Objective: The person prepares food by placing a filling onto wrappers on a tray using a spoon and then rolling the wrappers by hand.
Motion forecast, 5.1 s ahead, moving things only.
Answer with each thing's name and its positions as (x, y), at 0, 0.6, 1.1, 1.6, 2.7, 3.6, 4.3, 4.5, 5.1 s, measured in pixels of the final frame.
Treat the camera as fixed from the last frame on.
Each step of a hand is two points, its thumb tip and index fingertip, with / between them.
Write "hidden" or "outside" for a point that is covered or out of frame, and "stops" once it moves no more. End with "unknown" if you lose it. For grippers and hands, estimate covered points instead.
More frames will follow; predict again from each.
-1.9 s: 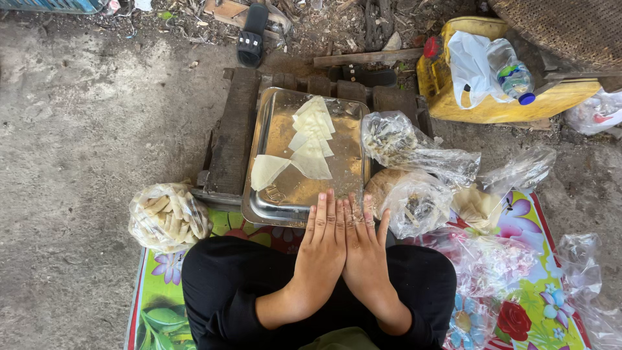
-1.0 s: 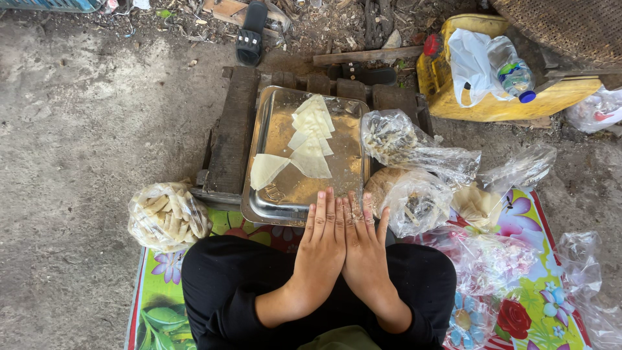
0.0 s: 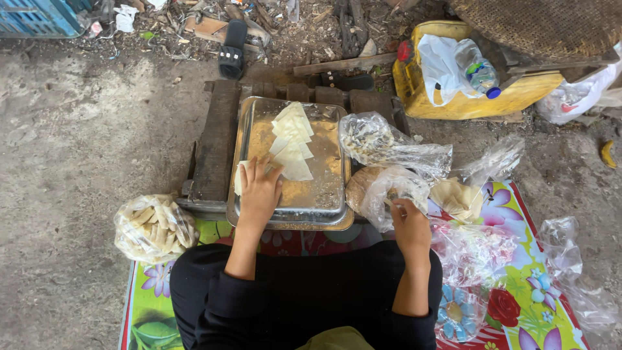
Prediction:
white plastic spoon: (391, 201) (392, 197) (404, 199) (415, 203) (301, 165) (369, 185) (386, 207) (391, 213) (391, 213)
left hand: (279, 181)/(281, 168) (247, 181)/(233, 165) (274, 181)/(274, 166) (276, 171)/(275, 170) (270, 169)/(270, 168) (273, 167)/(275, 155) (278, 175)/(285, 164) stops
right hand: (394, 208)/(397, 202) (405, 201)/(401, 194) (429, 208)/(423, 204) (444, 215)/(438, 210) (327, 175)/(321, 164) (398, 202)/(395, 195) (377, 209)/(381, 195) (305, 187)/(317, 175) (292, 167)/(294, 162)

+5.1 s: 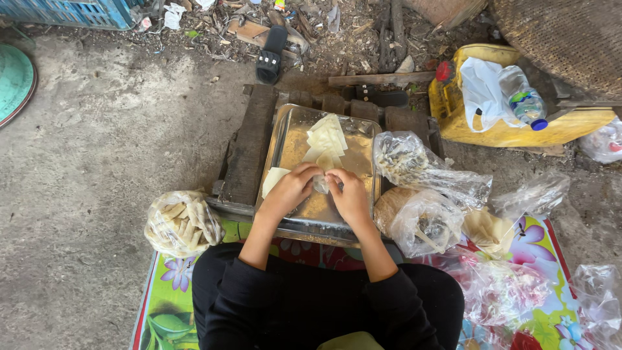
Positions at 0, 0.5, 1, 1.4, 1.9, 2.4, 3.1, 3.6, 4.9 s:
left hand: (312, 184)/(319, 173) (317, 180)/(317, 177) (317, 175)/(317, 172) (315, 182)/(318, 176) (315, 171)/(316, 165) (318, 177)/(317, 173) (323, 191)/(321, 186) (322, 186)/(322, 181) (323, 191)/(323, 181)
right hand: (327, 177)/(329, 172) (320, 193)/(325, 184) (321, 193)/(324, 183) (326, 186)/(328, 182) (329, 169)/(330, 167) (327, 171)/(329, 169) (330, 186)/(333, 184) stops

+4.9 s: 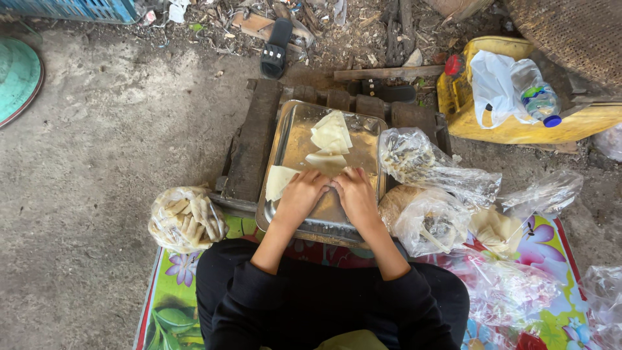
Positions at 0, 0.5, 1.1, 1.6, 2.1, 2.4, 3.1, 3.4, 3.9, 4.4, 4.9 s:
thin triangular pastry wrapper: (330, 182) (329, 181) (329, 176) (287, 181) (171, 219) hidden hidden hidden hidden hidden hidden
clear plastic bag of rolled pastries: (187, 220) (187, 220) (187, 220) (187, 220) (187, 220) (182, 220) (176, 221) (175, 225) (175, 229) (183, 227) (185, 221)
left hand: (326, 190)/(326, 180) (326, 187)/(322, 181) (325, 185)/(326, 176) (281, 187)/(278, 179) (172, 223)/(161, 219) (177, 220)/(148, 224) (126, 236)/(140, 240) (130, 246)/(140, 253) (177, 257)/(123, 238) (158, 231)/(152, 228) (272, 210)/(270, 198)
right hand: (334, 184)/(335, 181) (334, 187)/(336, 183) (335, 181)/(336, 176) (389, 203)/(390, 192) (338, 227)/(332, 219) (225, 240)/(228, 237) (211, 198)/(220, 210) (207, 194)/(218, 200) (213, 218)/(211, 176) (202, 209)/(199, 203) (370, 216)/(368, 208)

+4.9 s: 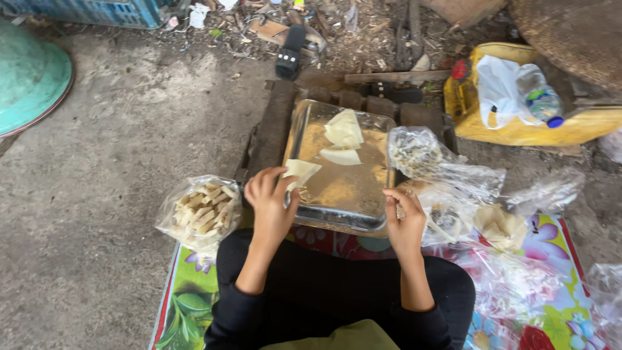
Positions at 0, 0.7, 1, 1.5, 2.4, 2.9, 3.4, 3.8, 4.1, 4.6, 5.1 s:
white plastic spoon: (438, 229) (438, 229) (438, 229) (438, 229) (439, 208) (454, 213) (397, 199) (375, 194) (373, 195) (483, 216) (449, 217)
thin triangular pastry wrapper: (341, 157) (349, 149) (354, 156) (368, 180) stops
left hand: (295, 191)/(294, 178) (338, 151)/(337, 146) (342, 161)/(340, 160) (355, 196)/(355, 181) (359, 201)/(361, 193) (364, 204)/(364, 199) (352, 205)/(350, 197) (346, 202)/(345, 198) (348, 200)/(348, 197) (347, 198)/(350, 191) (353, 200)/(356, 195)
right hand: (387, 197)/(386, 190) (359, 157)/(365, 152) (364, 166)/(368, 164) (460, 211)/(470, 204) (447, 207)/(448, 204) (480, 223)/(478, 221) (423, 209)/(420, 208) (394, 211)/(395, 203) (398, 215)/(394, 203) (504, 230)/(504, 227) (402, 220)/(401, 210)

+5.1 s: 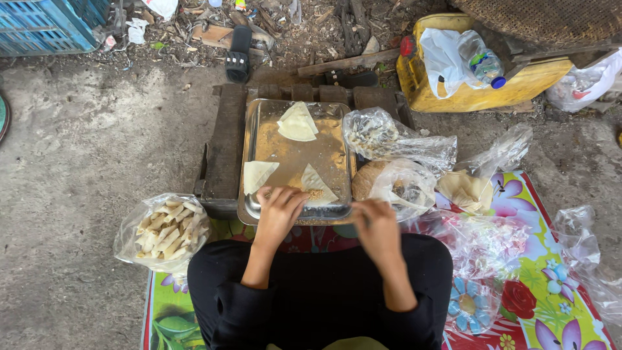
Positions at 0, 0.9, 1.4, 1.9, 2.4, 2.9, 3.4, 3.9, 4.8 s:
left hand: (304, 202)/(306, 196) (304, 204)/(304, 193) (305, 190)/(304, 186) (308, 191)/(308, 185) (304, 190)/(306, 187) (305, 186)/(305, 183) (303, 186)/(307, 176) (307, 186)/(305, 184) (308, 184)/(308, 178)
right hand: (356, 214)/(354, 203) (313, 209)/(315, 192) (315, 187)/(316, 183) (315, 187)/(317, 185) (313, 184)/(315, 182) (312, 184)/(313, 180) (313, 183)/(313, 179) (312, 187)/(317, 183) (313, 177)/(314, 174)

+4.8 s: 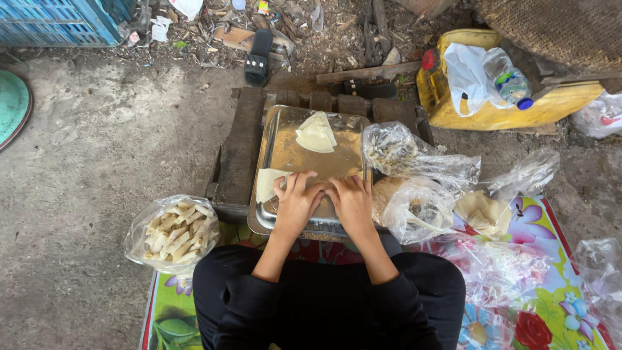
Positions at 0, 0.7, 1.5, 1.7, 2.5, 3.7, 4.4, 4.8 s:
white plastic spoon: (419, 220) (417, 220) (415, 221) (424, 221) (417, 210) (426, 209) (390, 216) (331, 213)
small stack of triangular wrappers: (316, 133) (316, 133) (316, 133) (316, 133) (327, 131) (317, 197) stops
left hand: (322, 195)/(323, 189) (329, 187)/(330, 174) (245, 195)/(241, 182) (311, 162)/(306, 143) (319, 118)/(317, 119) (304, 213)/(301, 197) (302, 225)/(303, 212) (304, 223)/(303, 220)
right hand: (328, 188)/(330, 185) (421, 197)/(428, 180) (422, 225)/(432, 222) (435, 223)/(441, 223) (431, 211)/(427, 208) (449, 214)/(442, 214) (424, 221)/(419, 219) (354, 226)/(351, 219)

